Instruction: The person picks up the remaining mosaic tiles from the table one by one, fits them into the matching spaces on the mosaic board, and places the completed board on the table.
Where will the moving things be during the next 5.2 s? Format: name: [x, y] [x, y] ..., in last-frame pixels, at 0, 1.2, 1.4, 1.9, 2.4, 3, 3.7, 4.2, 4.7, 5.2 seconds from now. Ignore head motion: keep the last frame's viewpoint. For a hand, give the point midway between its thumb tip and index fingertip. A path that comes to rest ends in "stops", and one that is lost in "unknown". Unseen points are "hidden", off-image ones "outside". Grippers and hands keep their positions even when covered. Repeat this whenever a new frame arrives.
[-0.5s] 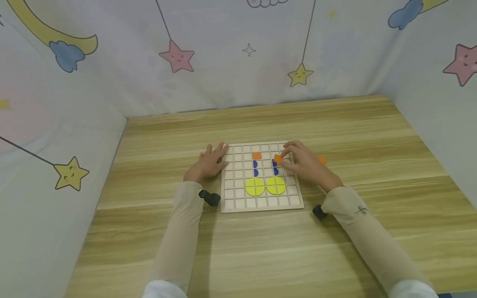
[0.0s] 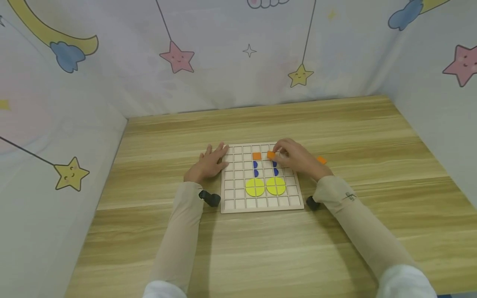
right hand: [268, 156] [263, 156] [263, 155] [269, 155] [285, 155] [305, 159] [315, 160] stops

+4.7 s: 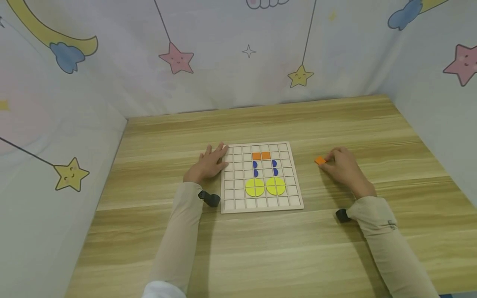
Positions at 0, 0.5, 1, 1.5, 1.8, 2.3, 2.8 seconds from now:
orange square tile: [320, 161] [319, 160] [308, 154] [290, 153] [282, 155] [276, 154] [275, 155]
right hand: [317, 163] [317, 162] [305, 155] [288, 155] [281, 156] [274, 154] [273, 156]

